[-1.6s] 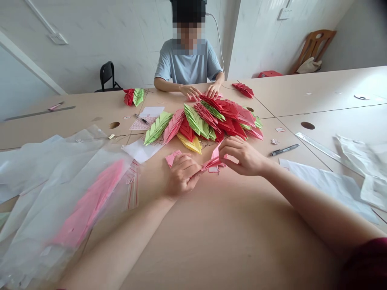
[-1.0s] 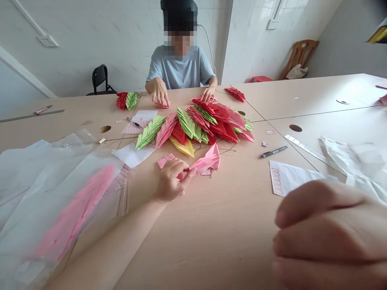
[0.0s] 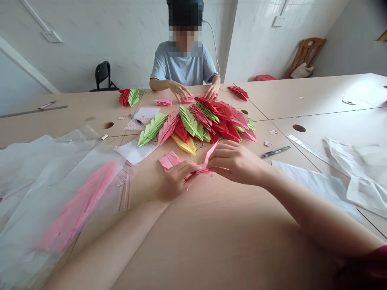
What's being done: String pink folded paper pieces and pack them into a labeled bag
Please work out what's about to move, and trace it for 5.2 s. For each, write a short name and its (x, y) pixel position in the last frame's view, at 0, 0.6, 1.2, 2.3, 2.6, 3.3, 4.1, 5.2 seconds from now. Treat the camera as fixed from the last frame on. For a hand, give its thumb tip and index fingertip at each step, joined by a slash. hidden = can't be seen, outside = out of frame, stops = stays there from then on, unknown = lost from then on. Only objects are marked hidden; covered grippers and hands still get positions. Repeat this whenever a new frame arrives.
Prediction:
long stack of pink folded paper pieces: (201, 169) (206, 174) (210, 173) (207, 176) (205, 176) (198, 159) (201, 164) (199, 168)
left hand: (198, 174)/(202, 171) (201, 182)/(209, 177) (199, 178)/(206, 172) (200, 174)/(206, 175) (200, 173)/(204, 174) (198, 167)/(196, 167) (201, 171)/(184, 177) (196, 164)/(197, 169)

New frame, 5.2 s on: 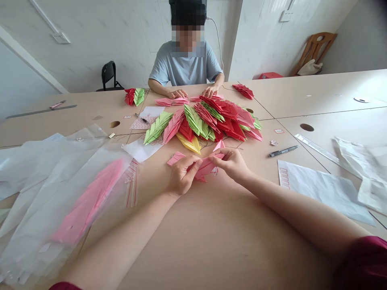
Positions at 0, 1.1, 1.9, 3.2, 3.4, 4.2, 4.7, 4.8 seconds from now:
left hand: (201, 162)/(202, 168) (206, 174)/(202, 160) (190, 170)/(192, 161) (200, 172)/(199, 150) (219, 177)/(212, 151) (205, 166)/(200, 150) (206, 172)/(201, 155) (206, 173)/(201, 155)
right hand: (209, 160)/(210, 161) (214, 158)/(216, 163) (223, 149)/(219, 150) (226, 144)/(227, 154) (222, 148)/(223, 156) (220, 156)/(215, 151) (230, 157)/(229, 158) (230, 159)/(229, 158)

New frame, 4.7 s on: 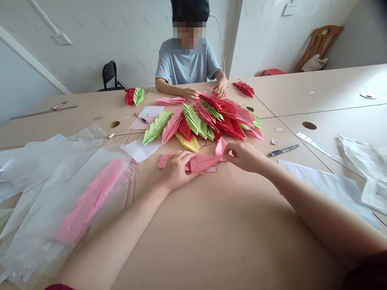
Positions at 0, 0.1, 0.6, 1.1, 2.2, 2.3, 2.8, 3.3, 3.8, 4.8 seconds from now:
left hand: (204, 173)/(199, 155) (204, 173)/(200, 155) (206, 175)/(203, 156) (184, 168)/(187, 161) (184, 159)/(188, 160) (185, 160)/(186, 159) (184, 161)/(188, 164) (182, 158)/(186, 163) (182, 160)/(186, 163) (178, 160)/(181, 159)
right hand: (229, 157)/(228, 158) (228, 159)/(228, 158) (217, 155)/(216, 150) (214, 161)/(222, 167) (216, 161)/(225, 167) (215, 162)/(225, 168) (217, 159)/(224, 167) (216, 158)/(225, 166) (217, 159)/(226, 166) (216, 162)/(211, 162)

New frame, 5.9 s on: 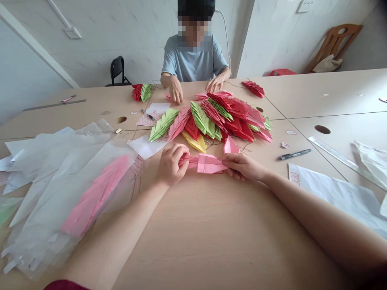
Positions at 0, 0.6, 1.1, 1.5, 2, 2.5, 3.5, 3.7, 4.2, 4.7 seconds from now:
long stack of pink folded paper pieces: (204, 164) (202, 165) (206, 162) (208, 165) (201, 171) (195, 196) (187, 190) (187, 191) (170, 180) (164, 180)
left hand: (186, 160)/(189, 157) (205, 172)/(200, 155) (205, 177)/(196, 154) (210, 180)/(202, 152) (195, 181)/(188, 178) (197, 190)/(216, 186) (202, 174)/(212, 182) (202, 173)/(212, 184) (185, 162)/(183, 157) (203, 154)/(200, 147)
right hand: (223, 163)/(222, 167) (225, 159)/(220, 162) (226, 153)/(220, 151) (225, 157)/(218, 149) (228, 156)/(220, 146) (226, 159)/(216, 149) (233, 148)/(231, 148) (233, 148)/(230, 148) (235, 142)/(241, 145) (227, 155)/(232, 157)

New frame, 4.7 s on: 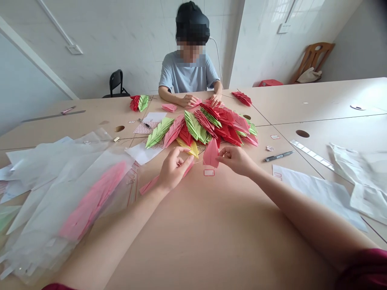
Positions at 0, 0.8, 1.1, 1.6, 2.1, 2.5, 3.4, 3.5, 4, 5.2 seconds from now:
small bundle of pink folded paper pieces: (211, 154) (197, 158) (200, 158) (199, 161) (197, 166) (199, 170) (200, 174) (201, 172) (200, 166) (201, 169)
left hand: (194, 158)/(192, 153) (199, 167)/(196, 166) (198, 166)/(196, 164) (196, 168)/(195, 164) (195, 168)/(198, 167) (199, 173)/(202, 174) (201, 177)/(202, 180) (200, 177)/(204, 178) (193, 172)/(199, 172) (198, 177)/(203, 178)
right hand: (217, 159)/(222, 161) (212, 160)/(210, 164) (225, 147)/(222, 151) (248, 136)/(248, 133) (211, 168)/(207, 167) (207, 172)/(205, 171) (207, 179)/(206, 178) (210, 176)/(208, 176) (217, 166)/(215, 166) (209, 172)/(206, 172)

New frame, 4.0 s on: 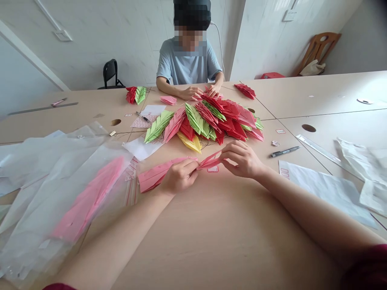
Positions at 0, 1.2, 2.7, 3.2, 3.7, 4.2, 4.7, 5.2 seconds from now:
left hand: (196, 168)/(202, 168) (202, 173)/(206, 174) (203, 173)/(201, 177) (203, 169)/(207, 168) (194, 161)/(196, 159) (197, 164)/(203, 160) (203, 169)/(207, 166) (203, 173)/(208, 172)
right hand: (222, 161)/(220, 162) (213, 167)/(210, 168) (215, 163)/(213, 165) (212, 168)/(209, 166) (218, 160)/(215, 150) (223, 151)/(222, 147) (213, 165)/(212, 166) (211, 171)/(209, 170)

